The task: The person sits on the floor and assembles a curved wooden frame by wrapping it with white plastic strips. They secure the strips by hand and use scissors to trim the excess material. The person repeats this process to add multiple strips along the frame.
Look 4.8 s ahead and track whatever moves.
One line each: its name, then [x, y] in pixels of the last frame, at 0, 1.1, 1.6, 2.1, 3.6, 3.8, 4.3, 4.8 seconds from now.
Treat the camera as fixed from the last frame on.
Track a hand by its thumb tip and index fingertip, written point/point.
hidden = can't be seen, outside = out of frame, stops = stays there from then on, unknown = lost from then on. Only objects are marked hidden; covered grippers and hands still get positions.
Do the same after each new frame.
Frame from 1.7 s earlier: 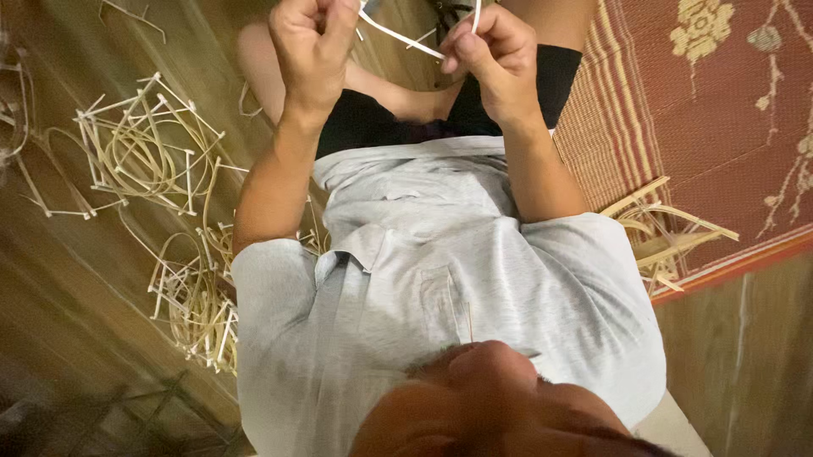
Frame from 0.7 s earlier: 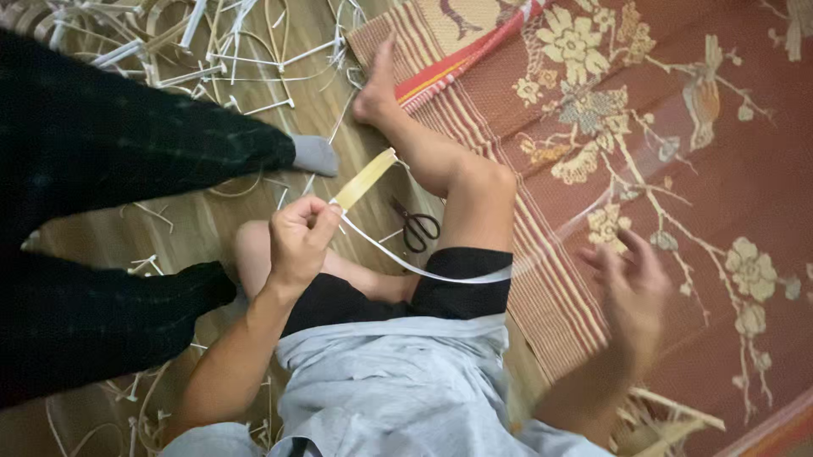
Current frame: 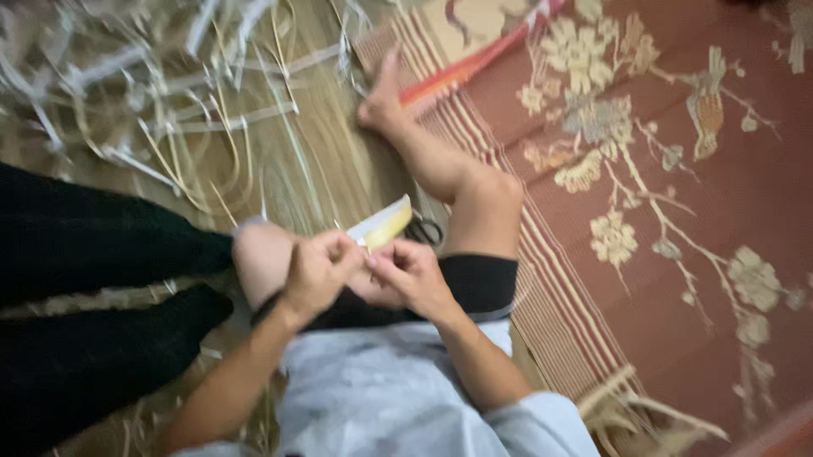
curved wooden frame: [377, 234] [366, 231] [359, 236] [387, 258] [358, 253] [353, 226] [327, 233] [329, 241]
white plastic strip: [370, 254] [366, 258] [367, 256] [344, 228] [353, 230] [377, 202] [390, 218] [381, 226]
left hand: [364, 248]/[360, 255] [348, 238]/[341, 256] [335, 245]/[341, 255] [352, 265]/[356, 273] [374, 262]/[385, 256] [371, 248]/[376, 240] [365, 243]/[356, 237] [362, 245]/[354, 242]
right hand: [372, 261]/[374, 267] [372, 261]/[374, 264] [372, 258]/[377, 262] [342, 214]/[345, 215] [362, 257]/[359, 247] [377, 238]/[373, 238] [391, 241]/[385, 250] [382, 249]/[380, 258]

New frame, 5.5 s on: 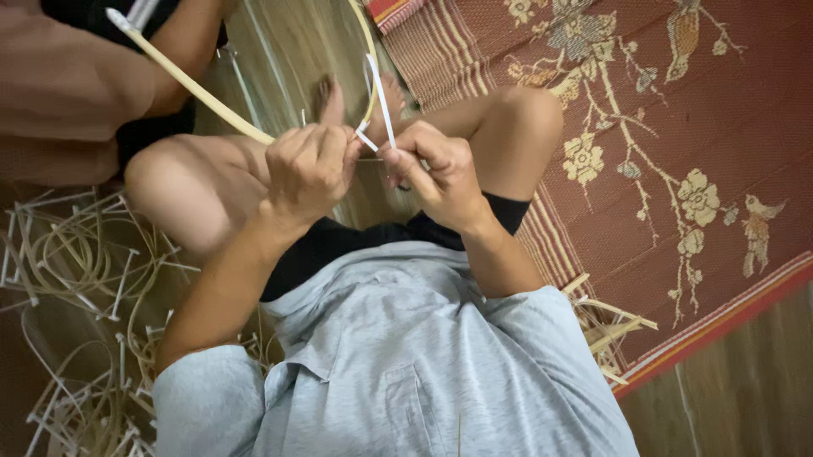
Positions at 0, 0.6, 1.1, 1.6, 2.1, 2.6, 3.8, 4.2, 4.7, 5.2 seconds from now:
curved wooden frame: [318, 129] [325, 127] [377, 118] [341, 64] [300, 81] [346, 121] [382, 122] [391, 124] [385, 129] [389, 133]
white plastic strip: [386, 121] [373, 122] [378, 117] [410, 130] [462, 152] [356, 158] [394, 166] [414, 187] [405, 187] [352, 109]
left hand: [363, 137]/[342, 139] [358, 142]/[346, 144] [349, 137]/[353, 152] [322, 78]/[323, 106] [288, 99]/[283, 131] [335, 135]/[330, 156] [363, 134]/[369, 147] [373, 131]/[379, 151] [364, 143]/[373, 154] [366, 145]/[374, 158]
right hand: [391, 149]/[386, 160] [385, 166]/[381, 167] [384, 157]/[381, 153] [430, 122]/[421, 118] [520, 123]/[516, 133] [371, 162]/[368, 152] [396, 156]/[394, 166] [397, 156]/[393, 163] [390, 159]/[386, 166] [353, 92]/[353, 92]

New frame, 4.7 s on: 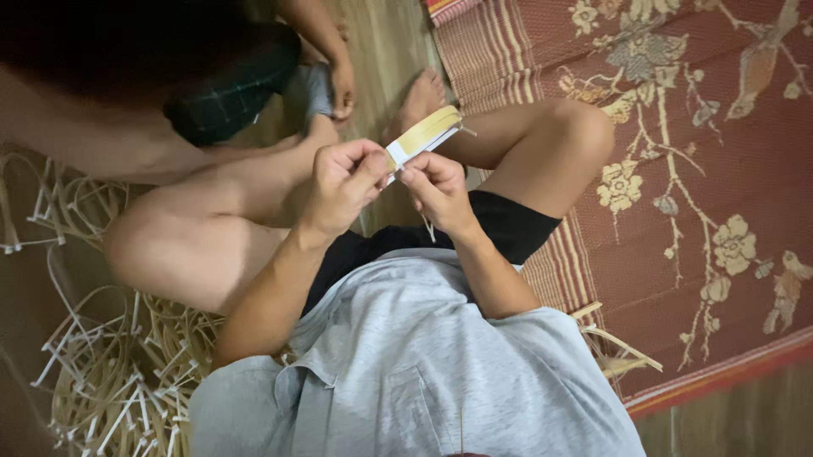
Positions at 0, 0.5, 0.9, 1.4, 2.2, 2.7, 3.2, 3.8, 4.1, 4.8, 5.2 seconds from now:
curved wooden frame: [406, 145] [410, 150] [407, 139] [386, 112] [412, 120] [398, 112] [339, 86] [366, 112] [406, 162] [368, 127] [382, 122]
white plastic strip: [417, 203] [379, 117] [368, 113] [379, 115] [462, 126] [436, 120] [413, 150] [371, 152] [373, 133] [327, 103] [336, 108]
left hand: [382, 155]/[389, 168] [383, 159]/[389, 172] [380, 149]/[387, 158] [399, 154]/[404, 153] [405, 140]/[392, 141] [379, 125]/[375, 140] [327, 106]/[320, 123] [352, 132]/[340, 142] [371, 170]/[372, 179] [338, 138]/[344, 146] [359, 148]/[363, 153]
right hand: [408, 172]/[402, 177] [383, 100]/[383, 100] [368, 98]/[365, 90] [385, 130]/[387, 110] [446, 151]/[441, 153] [421, 148]/[416, 148] [436, 191]/[435, 179] [382, 159]/[382, 165] [374, 121]/[375, 120] [324, 90]/[327, 77] [390, 166]/[386, 130]

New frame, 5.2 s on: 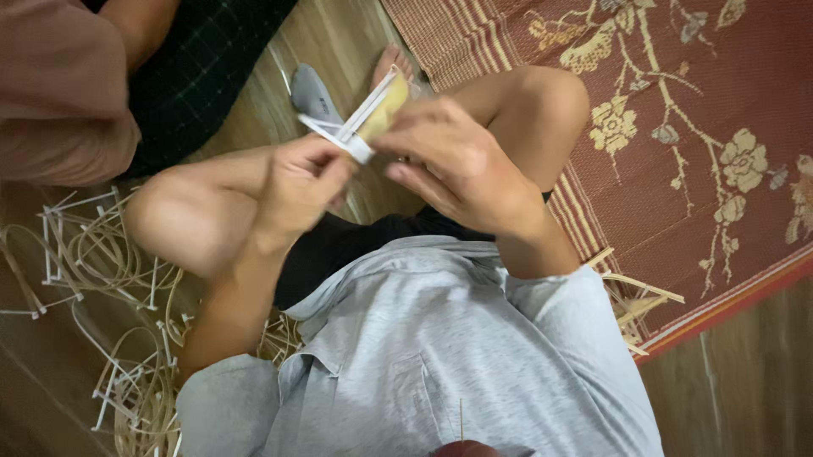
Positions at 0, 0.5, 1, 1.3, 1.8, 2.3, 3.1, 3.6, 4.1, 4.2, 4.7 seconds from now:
curved wooden frame: [368, 129] [385, 115] [321, 139] [361, 140] [368, 146] [384, 193] [409, 269] [414, 250] [426, 247] [422, 245] [412, 236]
white plastic strip: [318, 126] [279, 112] [349, 77] [312, 146] [291, 120] [311, 141] [425, 236] [413, 239] [474, 179] [474, 177] [468, 279]
left hand: [351, 162]/[356, 166] [365, 168]/[362, 179] [320, 157]/[327, 154] [350, 158]/[356, 162] [356, 167]/[362, 176] [362, 184]/[371, 184] [388, 280]/[397, 287] [395, 262]/[406, 256] [425, 256]/[420, 243] [427, 254]/[417, 243] [413, 239]/[402, 232]
right hand: [393, 178]/[380, 143] [332, 162]/[342, 154] [439, 206]/[433, 190] [614, 456]/[560, 449] [540, 417]/[499, 398] [347, 168]/[339, 146] [470, 286]/[474, 286] [451, 279]/[454, 278] [435, 276]/[435, 275] [432, 274]/[433, 276] [510, 338]/[488, 329]

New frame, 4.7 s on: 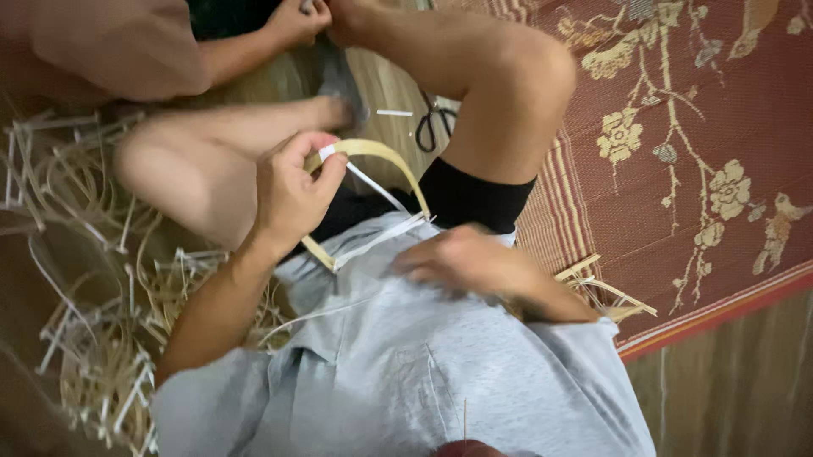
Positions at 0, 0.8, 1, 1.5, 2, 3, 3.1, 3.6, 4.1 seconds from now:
curved wooden frame: [343, 149] [352, 151] [351, 152] [342, 175] [357, 164] [371, 135] [373, 132] outside outside
white plastic strip: [400, 216] [355, 186] [343, 153] [320, 79] [364, 89] [433, 96] [437, 88] [463, 22] outside
left hand: [343, 151]/[334, 142] [354, 154]/[328, 109] [357, 151]/[325, 103] [363, 169]/[353, 137] [376, 168]/[367, 152] [357, 129]/[357, 155] [358, 124]/[358, 153] [343, 4]/[333, 14] outside
right hand: [427, 282]/[409, 270] [348, 125]/[351, 158] [352, 136]/[331, 123] [338, 153]/[321, 112] [371, 160]/[370, 135] [384, 172]/[383, 167] [382, 166]/[382, 166] [381, 61]/[375, 59] outside

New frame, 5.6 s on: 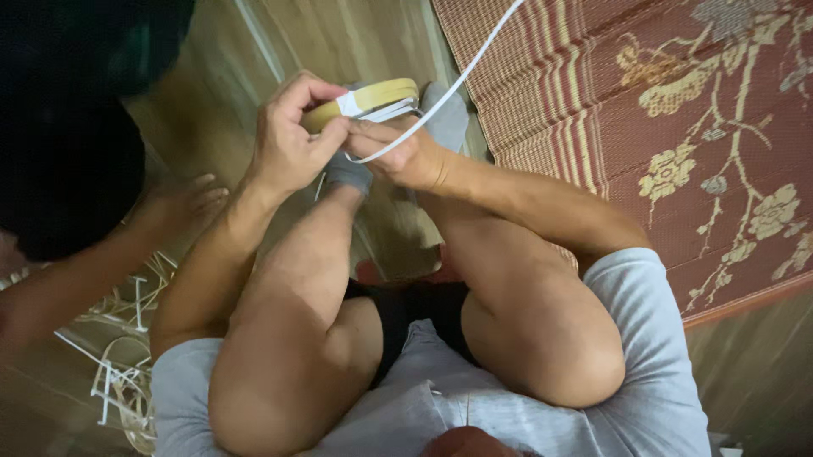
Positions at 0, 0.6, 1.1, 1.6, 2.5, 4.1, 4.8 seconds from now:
curved wooden frame: [356, 102] [367, 124] [370, 125] [353, 143] [355, 123] [351, 91] [340, 74]
white plastic strip: [426, 118] [381, 174] [377, 148] [332, 70] [345, 66] [313, 31] [360, 20]
left hand: [341, 119]/[337, 99] [357, 129]/[353, 112] [358, 136]/[357, 114] [353, 142]/[330, 118] [353, 133]/[346, 115] [342, 104]/[334, 84] [338, 83]/[326, 67]
right hand: [361, 142]/[348, 138] [351, 84]/[354, 80] [345, 119]/[336, 98] [380, 145]/[383, 138] [385, 147]/[390, 143] outside/[482, 20] [381, 96]/[368, 88]

